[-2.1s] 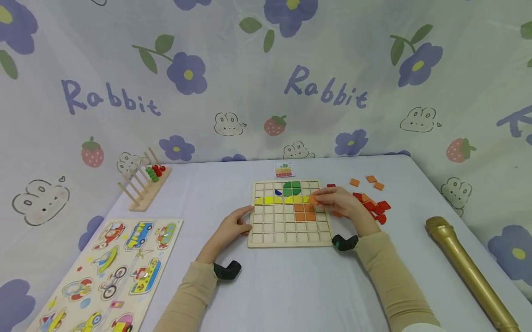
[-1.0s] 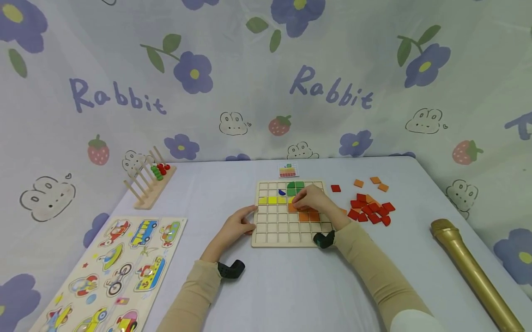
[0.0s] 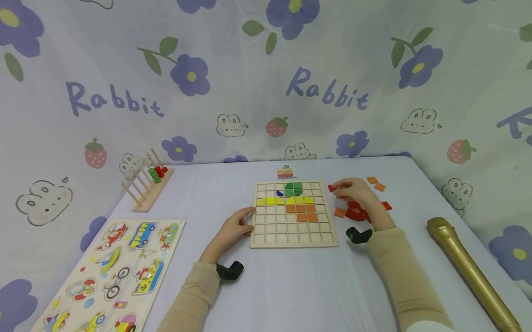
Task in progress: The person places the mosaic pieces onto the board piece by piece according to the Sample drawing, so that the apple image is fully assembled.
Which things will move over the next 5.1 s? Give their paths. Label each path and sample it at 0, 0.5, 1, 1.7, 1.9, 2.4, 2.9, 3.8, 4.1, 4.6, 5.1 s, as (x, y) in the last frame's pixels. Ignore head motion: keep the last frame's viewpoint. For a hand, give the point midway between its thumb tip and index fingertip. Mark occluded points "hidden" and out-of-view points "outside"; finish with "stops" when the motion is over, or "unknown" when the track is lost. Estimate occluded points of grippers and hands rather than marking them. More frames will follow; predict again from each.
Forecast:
orange square tile: (380, 186) (380, 186) (379, 187) (373, 182) (363, 178) (328, 189) (300, 208) (291, 218) stops
right hand: (330, 190) (381, 185) (380, 190) (372, 182) (362, 179) (324, 189) (297, 205) (289, 217) (290, 216) (321, 202) (337, 212)

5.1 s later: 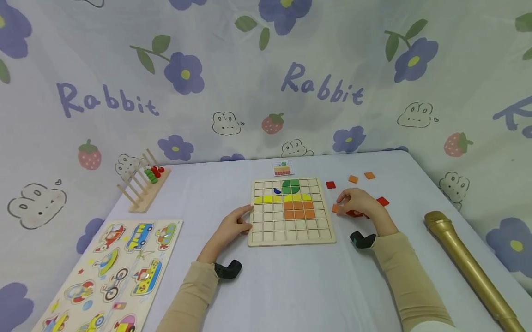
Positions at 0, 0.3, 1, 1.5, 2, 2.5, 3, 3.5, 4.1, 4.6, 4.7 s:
orange square tile: (337, 208) (336, 207) (321, 194) (286, 200) (279, 205) stops
right hand: (334, 209) (334, 209) (318, 192) (284, 198) (275, 203) (274, 207) (301, 193) (356, 185) (361, 193) (359, 186) (358, 183)

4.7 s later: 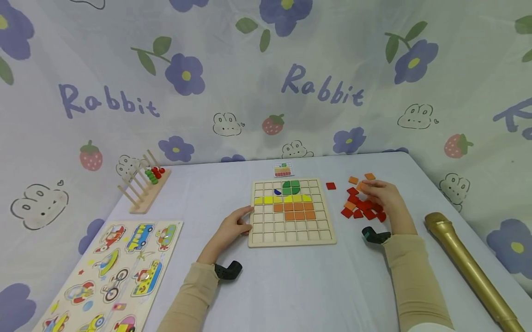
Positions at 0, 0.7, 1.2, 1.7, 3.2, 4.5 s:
orange square tile: (362, 186) (308, 192) (279, 213) stops
orange square tile: (353, 180) (353, 180) (353, 180) (353, 180) (353, 180) (301, 189)
right hand: (358, 184) (306, 190) (273, 212) (275, 217) (352, 181) (299, 186)

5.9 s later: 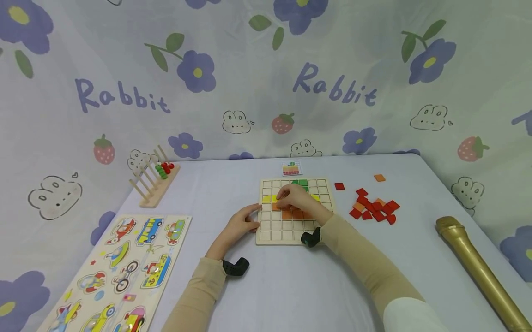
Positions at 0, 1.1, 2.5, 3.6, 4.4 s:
orange square tile: (379, 178) (380, 178) (332, 174) (276, 215) (276, 215)
right hand: (273, 203) (383, 174) (330, 173) (271, 214) (346, 194)

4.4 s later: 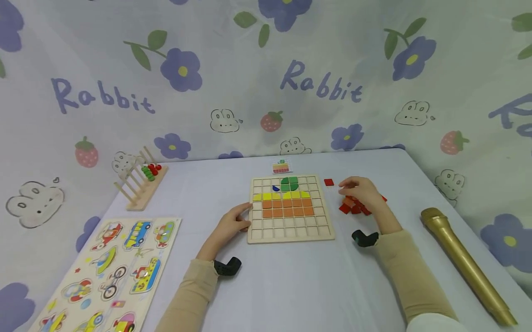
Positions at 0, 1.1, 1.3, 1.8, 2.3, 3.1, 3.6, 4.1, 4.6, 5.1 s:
orange square tile: hidden (364, 202) (363, 202) (372, 198) (350, 185) (271, 196) (256, 204) stops
right hand: (336, 190) (361, 204) (359, 202) (369, 195) (350, 183) (268, 194) (251, 202) (253, 205) (279, 191) (339, 197)

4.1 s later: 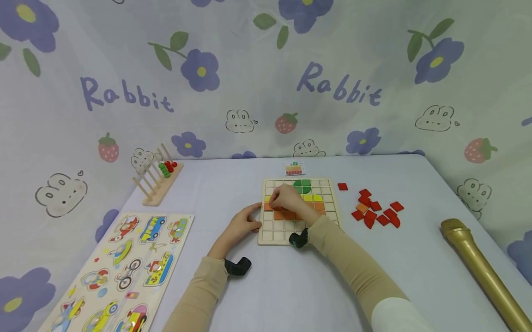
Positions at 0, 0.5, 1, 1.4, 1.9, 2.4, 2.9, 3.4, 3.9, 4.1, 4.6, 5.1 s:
orange square tile: (362, 207) (362, 207) (362, 207) (362, 206) (357, 210) (342, 196) (280, 208) (268, 213) stops
right hand: (265, 206) (292, 193) (353, 202) (360, 206) (355, 212) (340, 196) (278, 204) (264, 212) (262, 214) (263, 216) (283, 204) (353, 191)

